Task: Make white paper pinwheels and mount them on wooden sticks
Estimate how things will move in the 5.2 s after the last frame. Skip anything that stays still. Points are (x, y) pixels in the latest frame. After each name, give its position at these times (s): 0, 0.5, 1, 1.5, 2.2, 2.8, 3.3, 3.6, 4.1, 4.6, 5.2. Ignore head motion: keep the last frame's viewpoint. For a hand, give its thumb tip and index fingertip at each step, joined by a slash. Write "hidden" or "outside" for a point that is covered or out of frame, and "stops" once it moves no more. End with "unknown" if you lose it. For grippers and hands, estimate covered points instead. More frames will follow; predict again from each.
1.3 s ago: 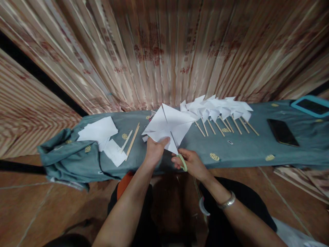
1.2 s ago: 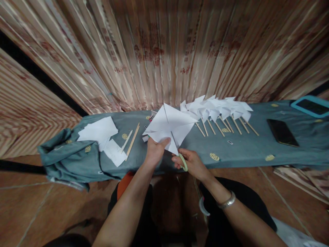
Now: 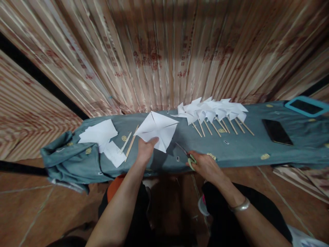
white paper square with diagonal slits: (157, 129) (167, 140) (167, 140) (170, 142) (170, 142) (168, 142) (167, 142) (169, 140) stops
scissors with light green handles: (188, 156) (197, 140) (197, 139) (196, 140) (192, 134) (196, 136) stops
green and white glue stick: (147, 138) (147, 138) (147, 138) (148, 137) (150, 135) (151, 134) (150, 133) (151, 134) (169, 133) (179, 130) (189, 127)
small white glue stick cap: hidden (145, 140) (145, 140) (144, 139) (143, 138) (144, 138) (143, 135) (145, 137) (161, 134) (152, 134) (149, 134)
left hand: (159, 138)/(156, 133) (166, 148)/(160, 139) (165, 153)/(162, 145) unknown
right hand: (189, 162)/(188, 156) (196, 145)/(198, 139) (199, 143)/(202, 140) (197, 142)/(201, 139) (195, 136)/(195, 134) (172, 132)/(171, 131) (172, 134)/(171, 133) (174, 135)/(172, 134) (169, 135)/(168, 133) (180, 126)/(177, 130) (185, 128)/(186, 130)

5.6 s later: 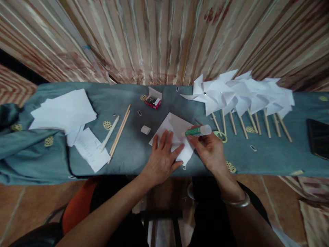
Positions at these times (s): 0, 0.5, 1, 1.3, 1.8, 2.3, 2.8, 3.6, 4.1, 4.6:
green and white glue stick: (197, 131) (189, 130) (187, 129) (187, 129) (184, 129) (183, 131) (183, 135) (187, 134) (187, 131) (187, 129)
right hand: (189, 136)/(191, 130) (183, 135)/(186, 132) (181, 135)/(183, 133) (181, 135)/(183, 134) (178, 136)/(180, 133) (177, 138)/(179, 135) (178, 141)/(179, 136) (181, 140)/(183, 135) (182, 138)/(183, 132) (180, 136)/(183, 133)

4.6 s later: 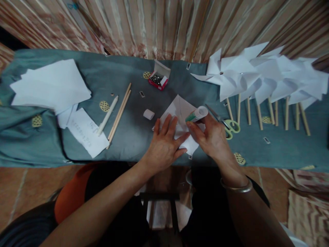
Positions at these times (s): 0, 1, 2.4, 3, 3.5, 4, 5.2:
green and white glue stick: (196, 115) (187, 116) (222, 103) (194, 112) (178, 116) (176, 117) (147, 107)
small white glue stick cap: (149, 114) (149, 114) (149, 114) (148, 115) (156, 117) (158, 118) (134, 113)
left hand: (186, 151)/(189, 134) (186, 151)/(188, 134) (184, 150)/(189, 134) (143, 120)/(155, 107) (155, 122)/(160, 111) (157, 123)/(160, 113) (178, 148)/(183, 142)
right hand: (188, 122)/(190, 119) (181, 124)/(183, 120) (219, 103)/(213, 105) (195, 112)/(194, 110) (178, 117)/(181, 112) (177, 118)/(179, 114) (198, 142)/(188, 138)

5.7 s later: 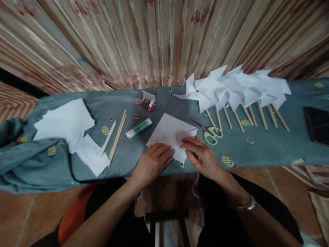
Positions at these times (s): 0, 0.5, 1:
right hand: (187, 150)/(179, 148) (181, 152)/(178, 152) (179, 149)/(177, 150)

